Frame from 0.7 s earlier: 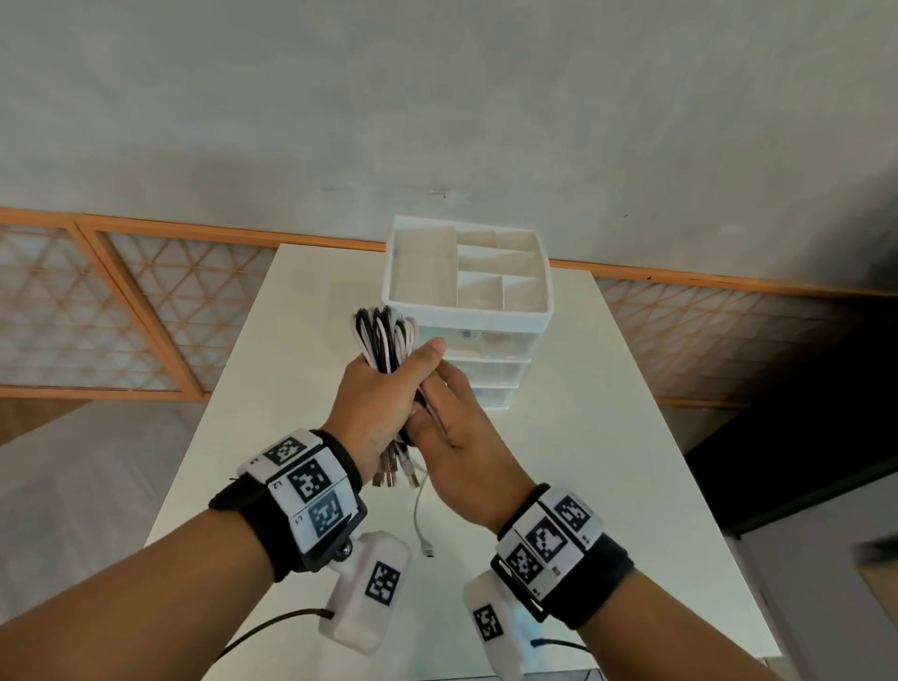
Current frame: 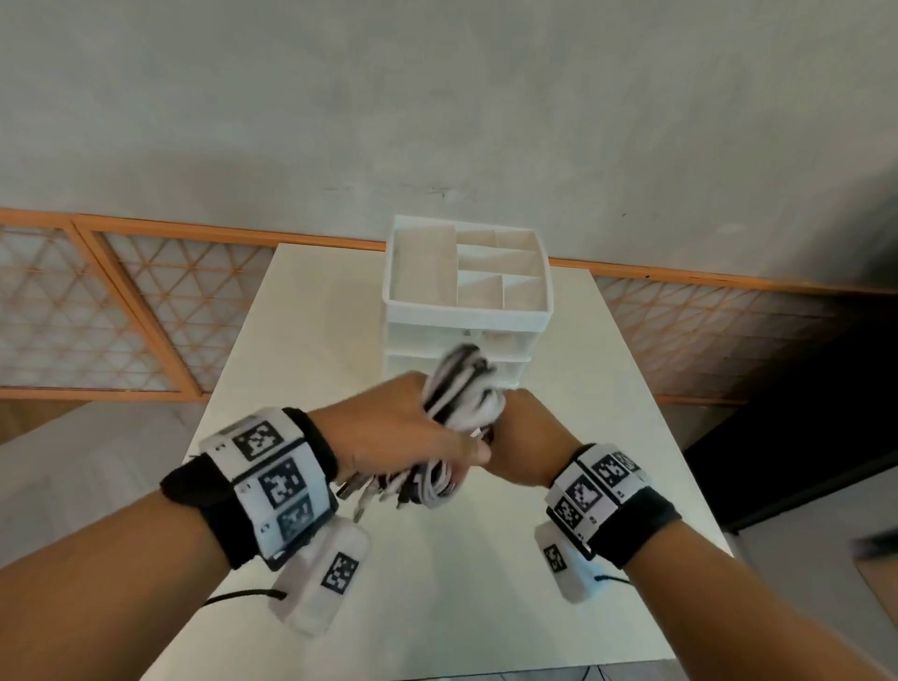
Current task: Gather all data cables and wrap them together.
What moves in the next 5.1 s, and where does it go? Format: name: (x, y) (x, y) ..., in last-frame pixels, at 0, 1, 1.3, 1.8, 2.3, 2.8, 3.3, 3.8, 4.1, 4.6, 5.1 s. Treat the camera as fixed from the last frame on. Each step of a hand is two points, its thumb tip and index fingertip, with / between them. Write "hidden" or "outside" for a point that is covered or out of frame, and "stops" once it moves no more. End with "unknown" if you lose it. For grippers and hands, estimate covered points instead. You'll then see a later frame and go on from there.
bundle of black and white data cables: (446, 424) (413, 400) (411, 394) (417, 389) (416, 389) (407, 373) (413, 384) (439, 394) (446, 395) (441, 392) (495, 407)
left hand: (493, 457)/(494, 436) (462, 363)/(463, 392) (460, 356)/(453, 391) (467, 354)/(465, 381) (466, 371)/(457, 384) (457, 355)/(448, 370) (452, 377)/(443, 386) (477, 391)/(487, 386) (478, 402)/(472, 379) (465, 405)/(464, 379) (445, 403)/(444, 400)
right hand: (456, 442)/(457, 439) (453, 397)/(449, 415) (443, 386)/(463, 422) (453, 378)/(443, 392) (449, 402)/(445, 394) (451, 401)/(429, 386) (439, 387)/(456, 390) (422, 446)/(430, 340) (426, 443)/(440, 347) (424, 427)/(446, 358) (481, 428)/(492, 383)

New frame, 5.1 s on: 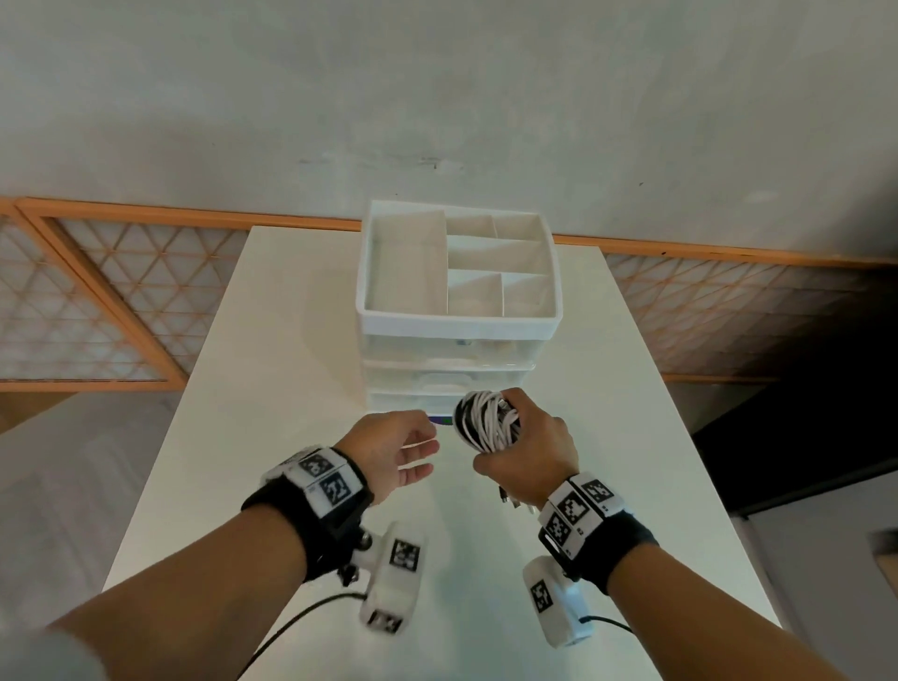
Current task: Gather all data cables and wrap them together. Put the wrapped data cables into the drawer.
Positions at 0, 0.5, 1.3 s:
bundle of black and white data cables: (492, 433) (515, 413) (433, 408)
left hand: (435, 428)/(433, 425) (461, 421)/(459, 423) (413, 457)/(403, 430)
right hand: (476, 459)/(490, 402) (505, 444)/(509, 383) (444, 444)/(429, 379)

